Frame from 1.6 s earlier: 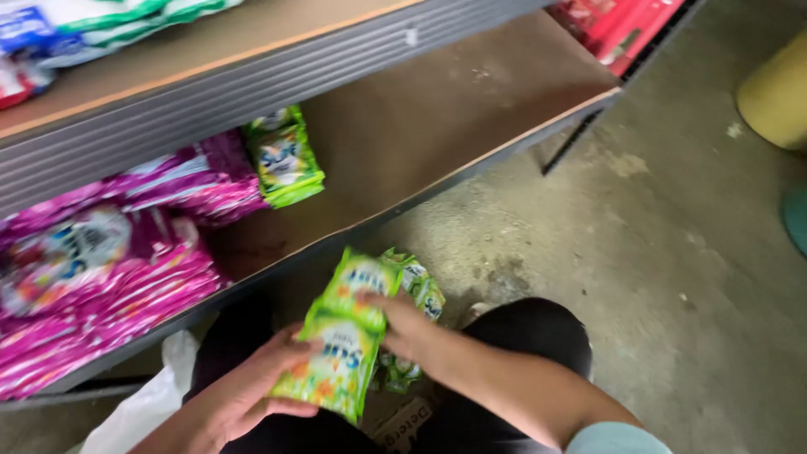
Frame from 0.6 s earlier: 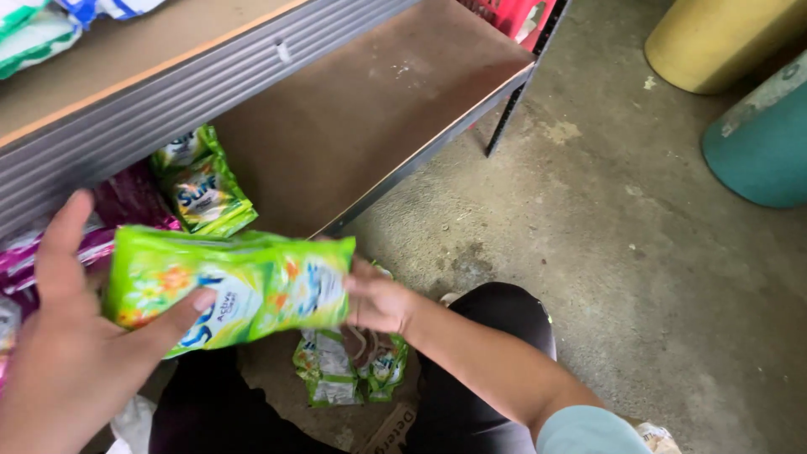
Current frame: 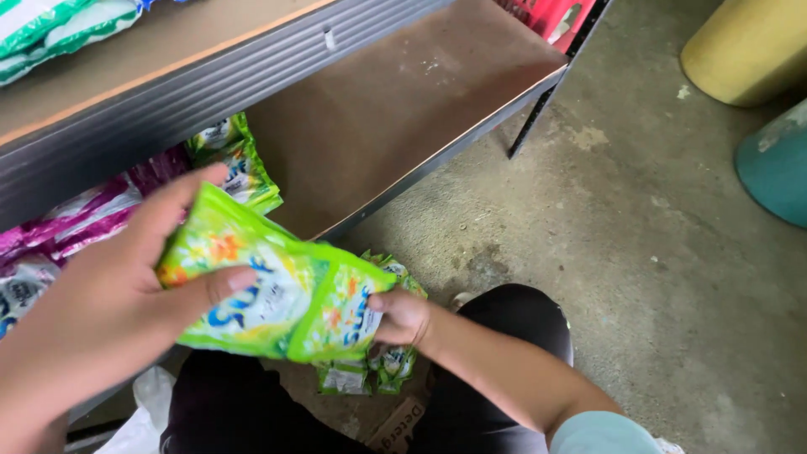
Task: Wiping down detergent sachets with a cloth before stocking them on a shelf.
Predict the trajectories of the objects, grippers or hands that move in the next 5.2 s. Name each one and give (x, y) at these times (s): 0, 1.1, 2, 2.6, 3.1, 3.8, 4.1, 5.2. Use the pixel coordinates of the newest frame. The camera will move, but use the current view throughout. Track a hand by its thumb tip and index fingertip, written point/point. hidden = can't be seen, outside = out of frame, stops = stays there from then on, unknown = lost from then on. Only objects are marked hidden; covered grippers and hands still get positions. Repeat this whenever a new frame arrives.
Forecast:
stack of green Surf sachets: (275, 288) (309, 288) (295, 296) (271, 154) (257, 170) (275, 171) (276, 167) (240, 158)
left hand: (241, 287)/(222, 171) (237, 260)/(249, 256) (260, 261)/(260, 249) (284, 136)/(273, 140) (267, 143)/(239, 151) (276, 145)/(255, 154) (276, 139)/(254, 139) (338, 324)/(334, 287)
right hand: (369, 308)/(323, 290) (362, 315)/(359, 297) (357, 338)/(355, 320) (297, 171)/(302, 167) (240, 194)/(256, 173) (257, 192)/(279, 185) (256, 192)/(281, 178) (376, 318)/(382, 318)

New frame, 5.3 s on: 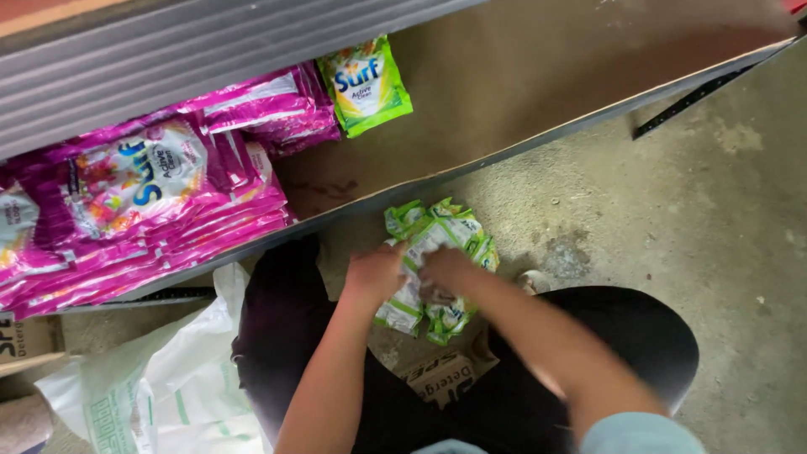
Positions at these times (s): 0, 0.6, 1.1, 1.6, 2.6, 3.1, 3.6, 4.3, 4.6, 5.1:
beige wiping cloth: (438, 288) (585, 182) (614, 148) (579, 175) (628, 226) (534, 253) (510, 268) (540, 297) (527, 316) (520, 310)
strip of green Surf sachets: hidden (453, 297) (453, 297) (455, 300) (456, 255) (464, 293) (461, 297) (452, 239) (433, 300) (446, 248)
left hand: (403, 280)/(403, 246) (447, 324)/(426, 303) (450, 317)/(438, 286) (461, 296)/(454, 286) (436, 261)/(430, 247) (426, 314)/(436, 291) (429, 322)/(432, 314) (419, 232)/(433, 226) (375, 192)/(434, 182) (391, 202)/(436, 202)
right hand: (435, 278)/(428, 277) (556, 193)/(569, 159) (588, 168)/(582, 122) (552, 179)/(532, 150) (573, 151)/(552, 204) (459, 224)/(455, 253) (434, 234)/(414, 270) (488, 262)/(463, 201) (471, 308)/(429, 255) (499, 292)/(459, 248)

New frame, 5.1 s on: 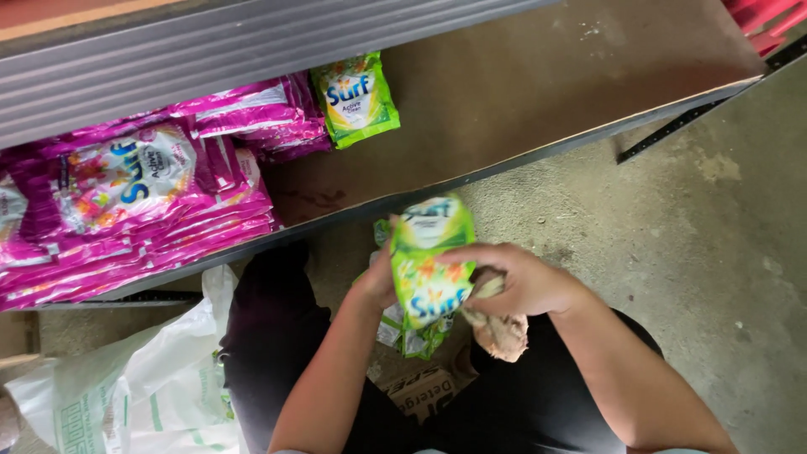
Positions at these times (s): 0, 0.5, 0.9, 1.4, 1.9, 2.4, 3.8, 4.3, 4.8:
beige wiping cloth: (494, 320) (505, 317) (493, 311) (487, 296) (424, 246) (472, 183) (458, 195) (481, 185) (511, 172)
strip of green Surf sachets: (431, 260) (408, 248) (429, 246) (431, 243) (442, 201) (435, 246) (451, 255) (447, 247) (438, 240)
left hand: (379, 213)/(424, 214) (386, 217)/(397, 205) (428, 260)/(421, 222) (406, 241)/(418, 239) (434, 229)/(448, 229) (404, 218)/(435, 219) (449, 263)/(455, 235) (447, 259)/(431, 206) (433, 254)/(432, 228)
right hand: (480, 304)/(442, 259) (471, 296)/(432, 263) (455, 251)/(448, 234) (469, 239)/(470, 209) (397, 280)/(407, 227) (457, 191)/(488, 159) (445, 211)/(458, 176) (468, 197)/(490, 165) (497, 178)/(532, 145)

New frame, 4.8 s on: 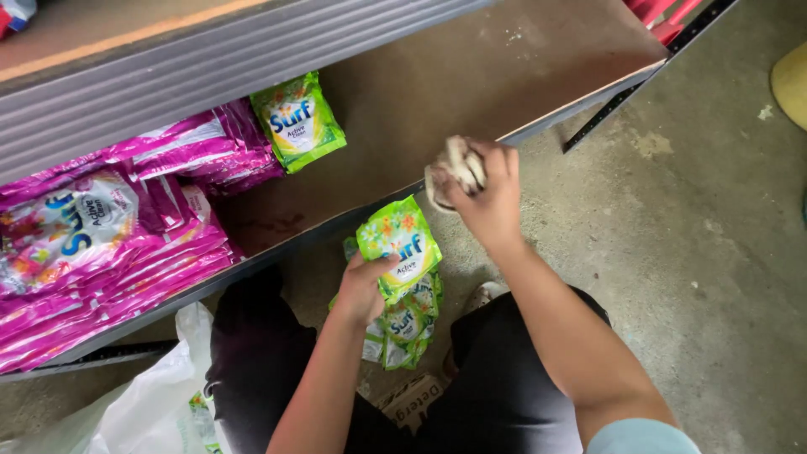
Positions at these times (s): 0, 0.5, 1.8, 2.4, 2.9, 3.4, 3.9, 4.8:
beige wiping cloth: (455, 173) (438, 191) (377, 253) (387, 217) (392, 215) (422, 195) (415, 201) (387, 244)
strip of green Surf sachets: (400, 247) (384, 241) (366, 223) (404, 265) (418, 267) (418, 257) (398, 252) (344, 237)
left hand: (396, 261)/(392, 236) (369, 242)/(376, 229) (343, 234)/(385, 218) (343, 246)/(401, 220) (407, 256)/(419, 248) (413, 263)/(415, 248) (389, 249)/(393, 232) (326, 237)/(345, 220)
right hand: (444, 180)/(470, 144) (422, 198)/(442, 164) (369, 278)/(366, 247) (381, 240)/(380, 199) (383, 235)/(384, 187) (407, 205)/(425, 170) (399, 218)/(420, 179) (378, 266)/(399, 233)

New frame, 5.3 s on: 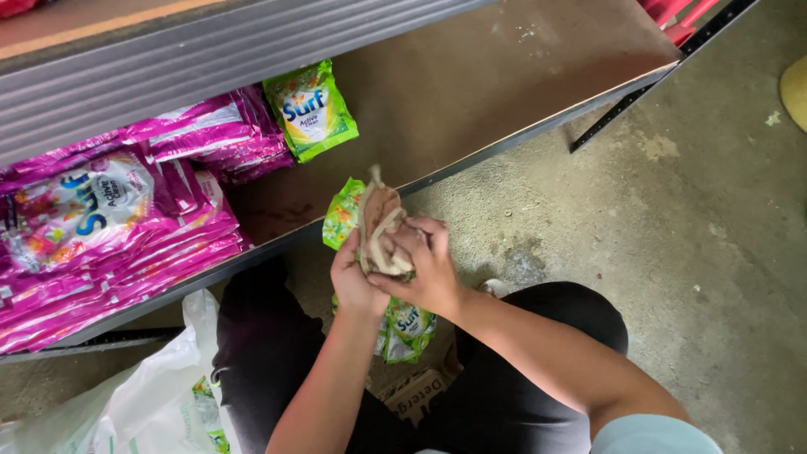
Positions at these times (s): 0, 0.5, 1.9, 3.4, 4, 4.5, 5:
beige wiping cloth: (382, 231) (441, 189) (457, 251) (414, 208) (403, 222) (441, 184) (403, 212)
strip of green Surf sachets: (347, 219) (377, 227) (409, 236) (394, 234) (389, 215) (403, 234) (388, 241)
left hand: (354, 233)/(371, 212) (353, 231)/(369, 212) (369, 267)/(398, 229) (375, 255)/(395, 249) (401, 269)/(428, 246) (356, 261)/(404, 226) (326, 241)/(394, 205)
right hand: (367, 275)/(390, 231) (466, 167)/(442, 160) (476, 270)/(444, 230) (404, 217)/(410, 196) (383, 256)/(398, 207) (433, 194)/(448, 166) (391, 243)/(397, 205)

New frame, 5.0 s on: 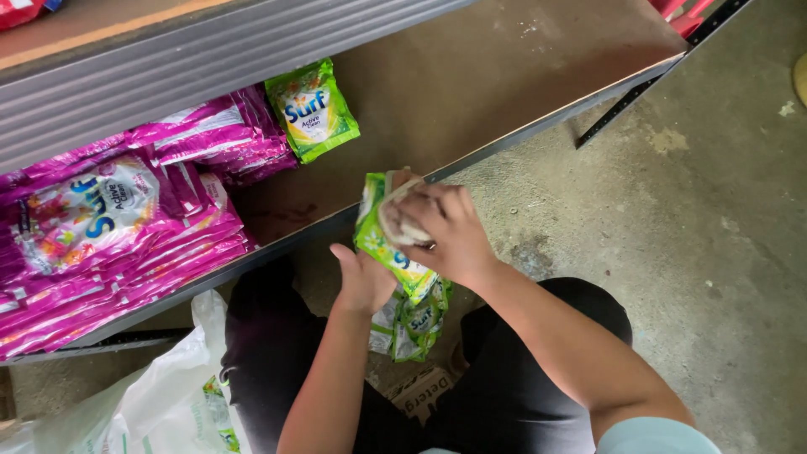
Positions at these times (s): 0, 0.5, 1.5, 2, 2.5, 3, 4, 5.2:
beige wiping cloth: (405, 211) (406, 211) (388, 226) (393, 235) (397, 231) (433, 208) (410, 214) (415, 215)
strip of green Surf sachets: (391, 240) (383, 235) (356, 217) (354, 221) (357, 220) (377, 232) (372, 247) (392, 262)
left hand: (330, 241)/(396, 204) (308, 238)/(383, 195) (298, 233)/(369, 189) (285, 229)/(366, 191) (292, 220)/(367, 190) (353, 266)/(360, 218) (319, 307)/(338, 259) (335, 275)/(374, 223)
right hand: (394, 242)/(399, 203) (400, 233)/(403, 193) (392, 255)/(381, 227) (394, 272)/(390, 241) (398, 256)/(394, 232) (434, 208)/(438, 188) (398, 230)/(406, 196) (409, 237)/(416, 195)

